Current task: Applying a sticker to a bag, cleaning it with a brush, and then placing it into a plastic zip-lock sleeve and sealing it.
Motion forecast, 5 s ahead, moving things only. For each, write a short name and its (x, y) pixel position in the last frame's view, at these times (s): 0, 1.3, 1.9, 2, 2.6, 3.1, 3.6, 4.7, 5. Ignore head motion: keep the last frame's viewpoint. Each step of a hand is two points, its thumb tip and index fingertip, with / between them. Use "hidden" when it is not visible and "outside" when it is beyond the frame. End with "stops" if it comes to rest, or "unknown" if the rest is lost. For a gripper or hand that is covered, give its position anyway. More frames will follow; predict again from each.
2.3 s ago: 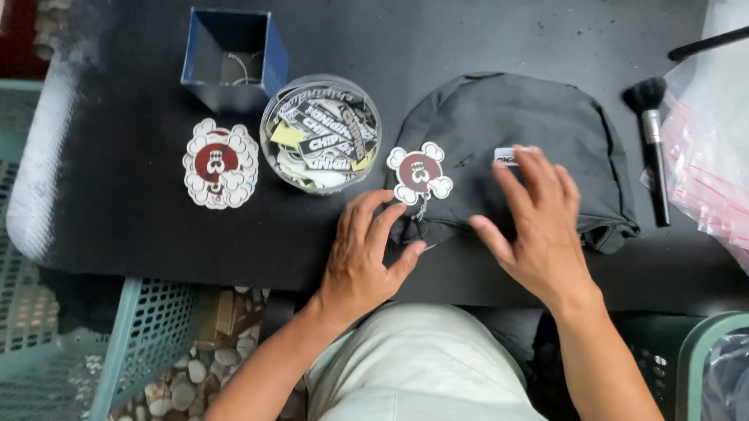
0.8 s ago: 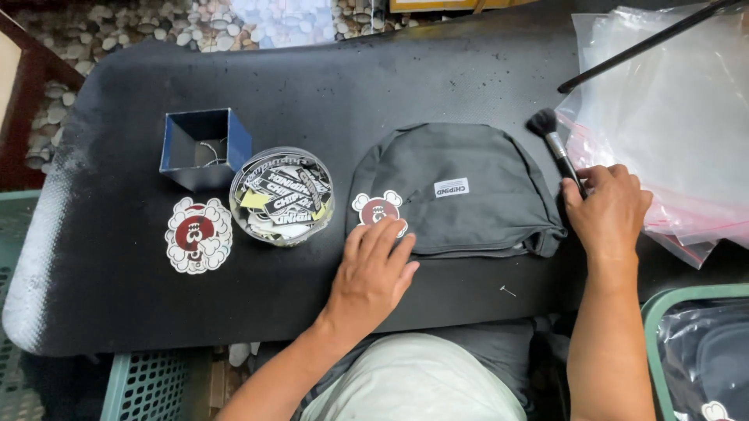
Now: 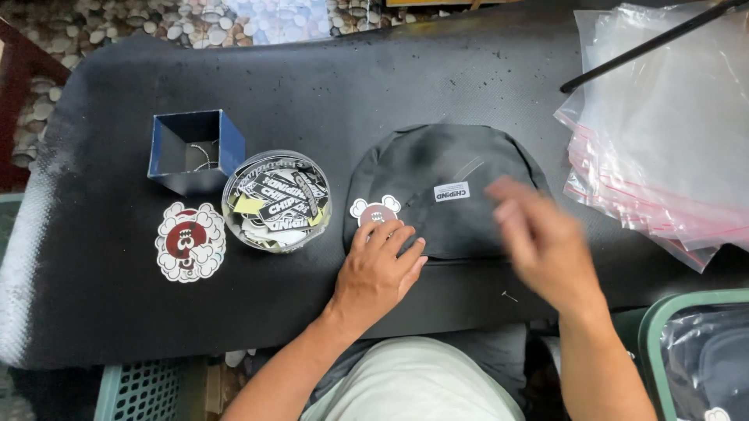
black makeup brush: (474, 178) (448, 166) (482, 187) (559, 160) (615, 206) (483, 154) (476, 176) (589, 235) (590, 257)
left hand: (423, 255)/(420, 244) (418, 257)/(420, 243) (417, 255)/(420, 242) (414, 251)/(416, 244) (407, 265)/(391, 233) (403, 273)/(380, 231) (401, 273)/(380, 227) (394, 273)/(406, 235) (396, 268)/(400, 230)
right hand: (505, 212)/(493, 193) (481, 186)/(474, 176) (502, 197)/(501, 192) (574, 189)/(575, 174) (648, 219)/(645, 223) (503, 167)/(496, 158) (512, 183)/(498, 176) (558, 227)/(572, 237) (566, 217)/(578, 204)

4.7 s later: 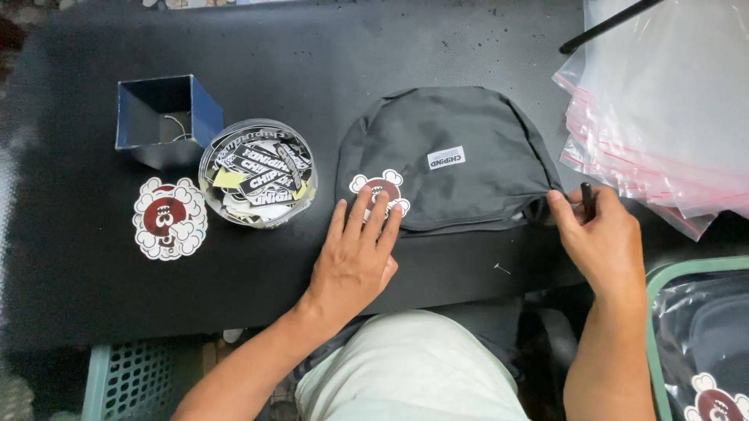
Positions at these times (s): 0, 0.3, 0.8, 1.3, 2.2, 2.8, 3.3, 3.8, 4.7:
black fabric bag with skull tag: (447, 160) (449, 163) (521, 108) (447, 175) (440, 167) (488, 170) (469, 177) (456, 179) (453, 182)
black makeup brush: (588, 205) (589, 227) (623, 157) (530, 128) (577, 140) (543, 158) (518, 171) (476, 154) (550, 126)
left hand: (385, 247)/(397, 208) (388, 242)/(391, 203) (397, 227)/(393, 216) (383, 220)/(368, 210) (395, 171)/(413, 154) (459, 244)/(483, 209) (382, 236)/(419, 221) (381, 229)/(410, 216) (424, 253)/(474, 229)
right hand: (556, 198)/(569, 208) (564, 187)/(578, 173) outside/(696, 63) (533, 110)/(501, 131) (609, 160)/(584, 148) outside/(741, 184) (531, 182)/(521, 177) (477, 187)/(470, 170) (649, 124)/(655, 99)

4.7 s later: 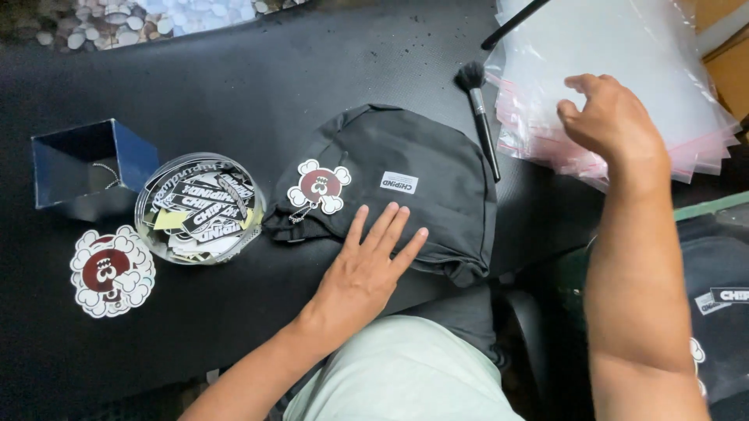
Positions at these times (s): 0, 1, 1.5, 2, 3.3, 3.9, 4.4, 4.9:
black fabric bag with skull tag: (398, 187) (409, 209) (413, 211) stops
black makeup brush: (481, 119) (481, 119) (481, 119) (481, 119) (481, 119) (539, 82) (552, 90) (542, 96)
clear zip-lock sleeve: hidden hidden hidden outside (386, 132) (349, 122) (356, 119) (383, 119)
left hand: (381, 261)/(424, 230) (393, 267)/(416, 260) (502, 240)/(513, 216) (638, 45)/(649, 91) (314, 72)/(326, 71) (278, 69)/(294, 54) (279, 54)/(295, 27) (294, 60)/(314, 49)
right hand: (566, 106)/(569, 83) outside/(747, 77) unknown

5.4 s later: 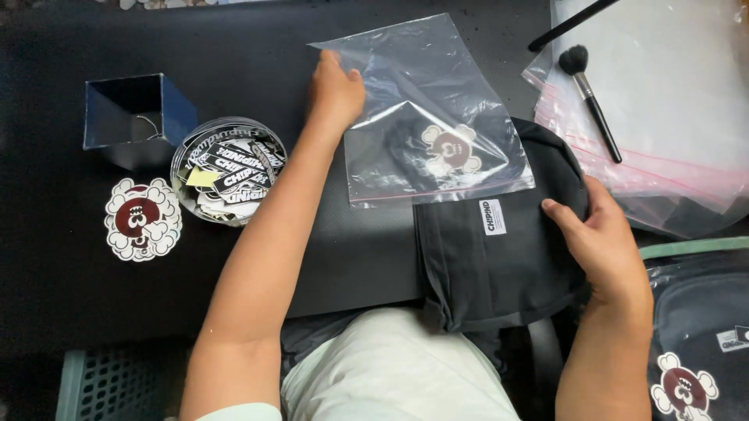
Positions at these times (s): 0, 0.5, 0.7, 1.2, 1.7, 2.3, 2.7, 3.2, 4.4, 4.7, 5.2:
black fabric bag with skull tag: (497, 222) (493, 220) (492, 220) (534, 216) (605, 236) (489, 262) (447, 245) (439, 225) (446, 218) (439, 208) (433, 207)
clear zip-lock sleeve: (424, 115) (416, 106) (414, 105) (404, 98) (401, 95) (400, 92) (403, 92) (406, 93) (399, 105) (388, 103) (388, 100)
left hand: (349, 71)/(342, 62) (431, 221)/(427, 187) (414, 202)/(417, 199) (409, 153)/(395, 161) (428, 149)/(415, 149) (425, 138)/(413, 144) (430, 160)/(423, 166) (433, 162)/(442, 162) (372, 215)/(379, 214) (375, 212)/(373, 219) (431, 186)/(446, 158)
right hand: (546, 202)/(549, 179) (543, 208)/(550, 185) (541, 211)/(549, 190) (590, 222)/(621, 189) (674, 245)/(713, 208) (546, 253)/(536, 243) (501, 244)/(499, 225) (490, 213)/(494, 194) (495, 254)/(494, 234) (501, 220)/(496, 206) (483, 249)/(490, 219)

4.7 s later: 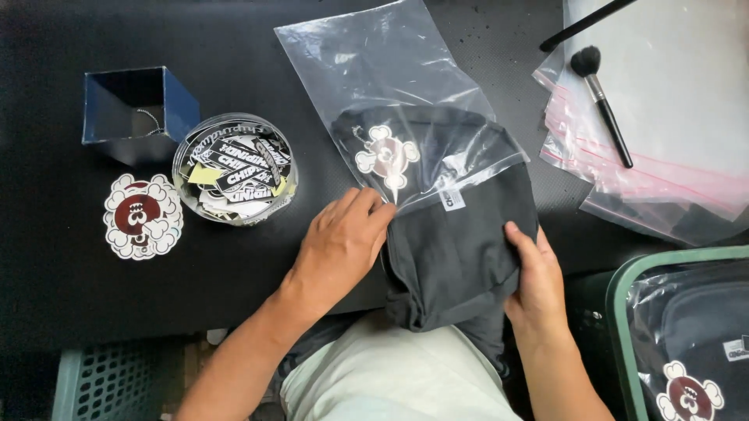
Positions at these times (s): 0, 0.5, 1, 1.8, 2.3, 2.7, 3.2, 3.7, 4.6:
black fabric bag with skull tag: (447, 213) (441, 211) (427, 206) (437, 159) (437, 159) (439, 151) (427, 121) (417, 117) (417, 122)
clear zip-lock sleeve: (398, 103) (398, 100) (394, 111) (430, 115) (430, 114) (428, 115) (425, 113) (419, 122) (412, 125)
left hand: (381, 215)/(380, 223) (439, 189)/(456, 162) (485, 161)/(497, 162) (513, 206)/(532, 198) (362, 202)/(344, 170) (359, 204)/(353, 166) (358, 207)/(360, 171) (379, 228)/(362, 191) (364, 221)/(382, 209)
right hand: (510, 227)/(505, 211) (491, 255)/(497, 224) (485, 235)/(497, 206) (490, 223)/(494, 202) (477, 243)/(476, 223) (477, 227)/(476, 210) (452, 189)/(456, 163) (452, 204)/(457, 221) (515, 202)/(505, 186)

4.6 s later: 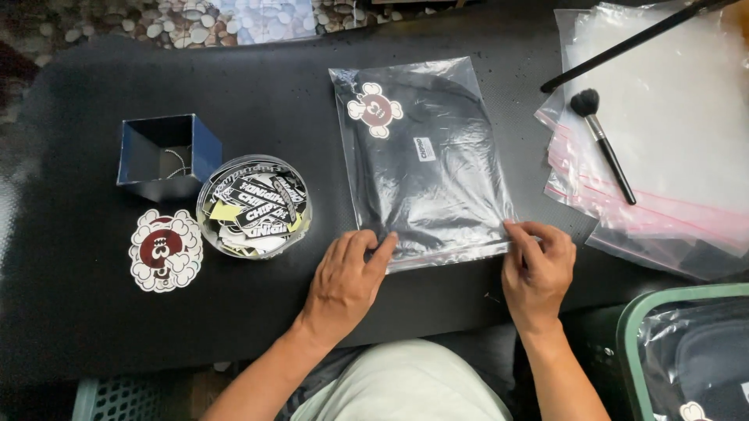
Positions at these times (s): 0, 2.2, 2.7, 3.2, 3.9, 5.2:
black fabric bag with skull tag: (426, 161) hidden (588, 251) (540, 163) (431, 220) (440, 213)
clear zip-lock sleeve: (421, 164) hidden (595, 231) (539, 151) (429, 214) (439, 207)
left hand: (375, 255)/(393, 244) (516, 207)/(483, 83) (662, 99)/(648, 113) (419, 67)/(429, 65) (437, 294)/(414, 255) (413, 110)/(426, 91)

